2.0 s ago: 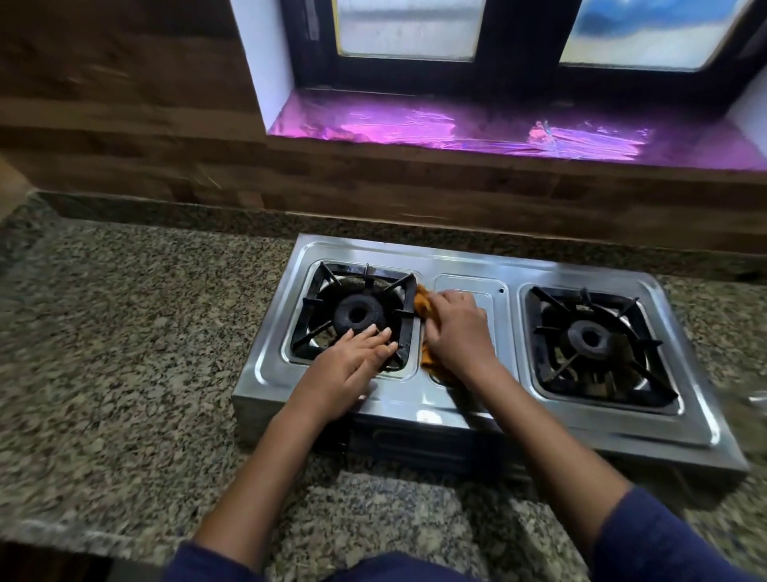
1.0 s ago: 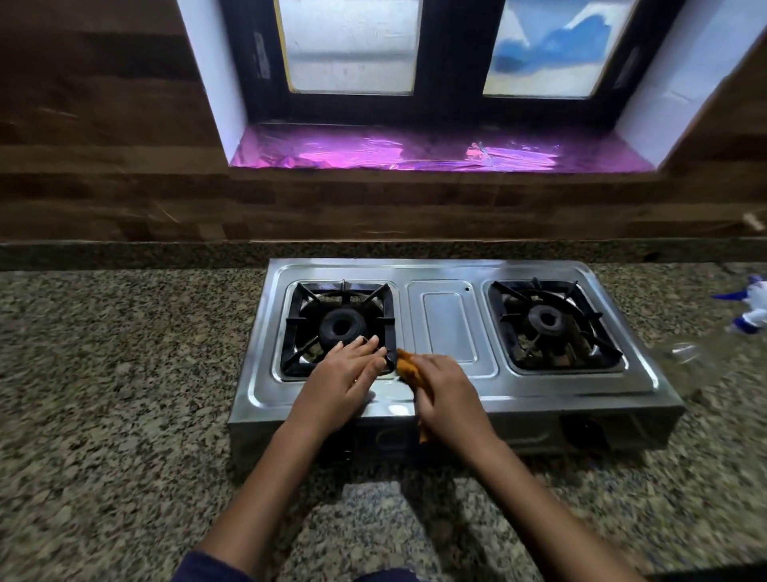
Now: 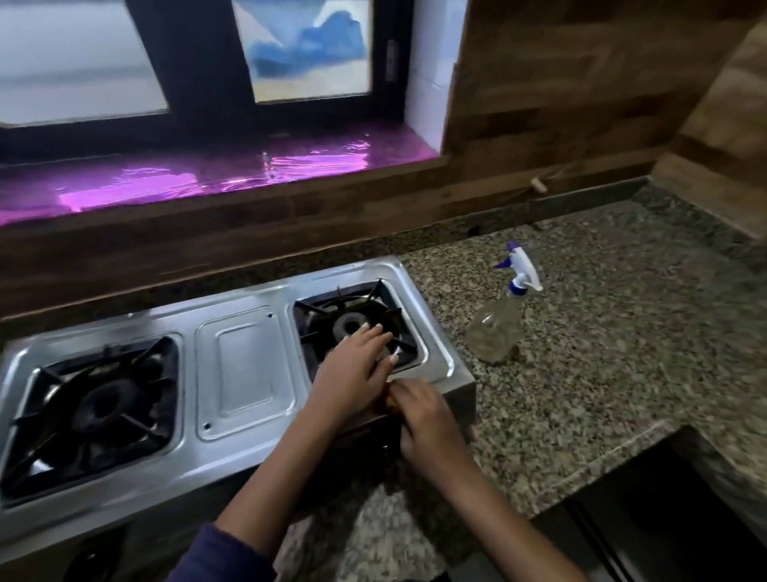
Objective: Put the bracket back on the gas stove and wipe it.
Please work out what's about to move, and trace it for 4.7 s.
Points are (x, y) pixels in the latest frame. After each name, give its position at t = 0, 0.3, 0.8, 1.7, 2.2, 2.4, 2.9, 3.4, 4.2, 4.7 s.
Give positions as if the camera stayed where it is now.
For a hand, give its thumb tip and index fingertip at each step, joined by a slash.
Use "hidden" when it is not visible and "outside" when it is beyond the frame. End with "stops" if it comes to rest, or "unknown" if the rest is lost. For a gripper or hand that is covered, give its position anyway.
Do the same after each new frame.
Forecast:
orange rag: (393, 402) (452, 350) (399, 272) (419, 314) (486, 396) (507, 400) (495, 398) (526, 407) (482, 378) (475, 341)
left hand: (394, 356)/(389, 330) (400, 345)/(394, 313) (398, 348)/(393, 315) (400, 348)/(395, 317) (402, 352)/(393, 309) (458, 364)/(456, 326) (489, 371)/(483, 370) (497, 347)/(485, 358) (489, 338)/(477, 335) (426, 313)/(421, 306)
right hand: (408, 422)/(390, 397) (457, 352)/(451, 333) (401, 267)/(398, 254) (428, 327)/(414, 306) (487, 392)/(471, 368) (505, 377)/(498, 354) (520, 394)/(497, 365) (504, 357)/(505, 361) (488, 347)/(485, 327) (458, 323)/(464, 308)

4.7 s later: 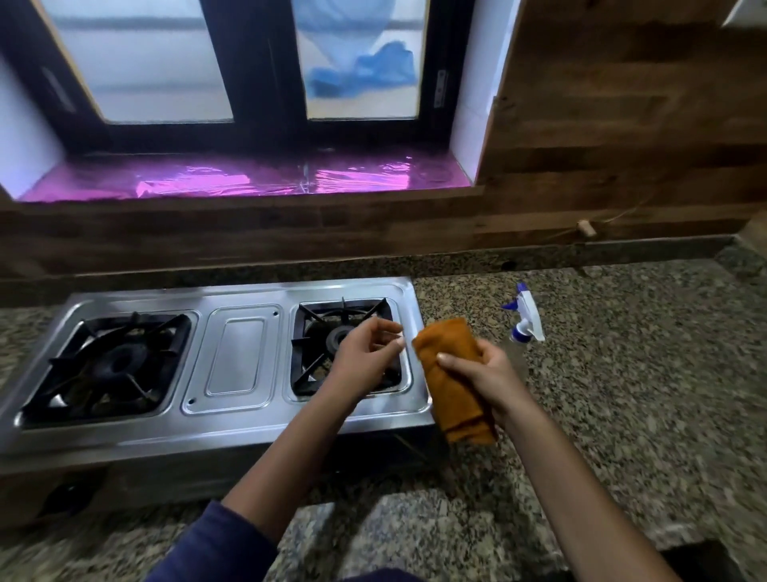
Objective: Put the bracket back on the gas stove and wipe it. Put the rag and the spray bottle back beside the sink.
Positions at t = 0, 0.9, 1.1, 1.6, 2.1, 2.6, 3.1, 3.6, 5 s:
orange rag: (453, 380) (301, 288) (318, 288) (408, 312) (422, 402) (484, 422) (454, 419) (424, 416) outside
clear spray bottle with white and blue trigger: (516, 342) (516, 342) (516, 342) (516, 342) (516, 342) (516, 342) (516, 342) (507, 357) outside
left hand: (405, 341)/(403, 333) (354, 356)/(335, 330) (353, 355)/(336, 327) (354, 356)/(337, 327) (357, 360)/(338, 331) (435, 381)/(429, 367) (452, 395)/(447, 390) (422, 382)/(427, 374) outside
right hand: (438, 357)/(451, 343) (321, 290)/(304, 291) (340, 292)/(325, 288) (413, 330)/(409, 315) (457, 439)/(424, 414) (499, 413)/(485, 395) (489, 391)/(451, 404) (488, 339)/(520, 338) outside

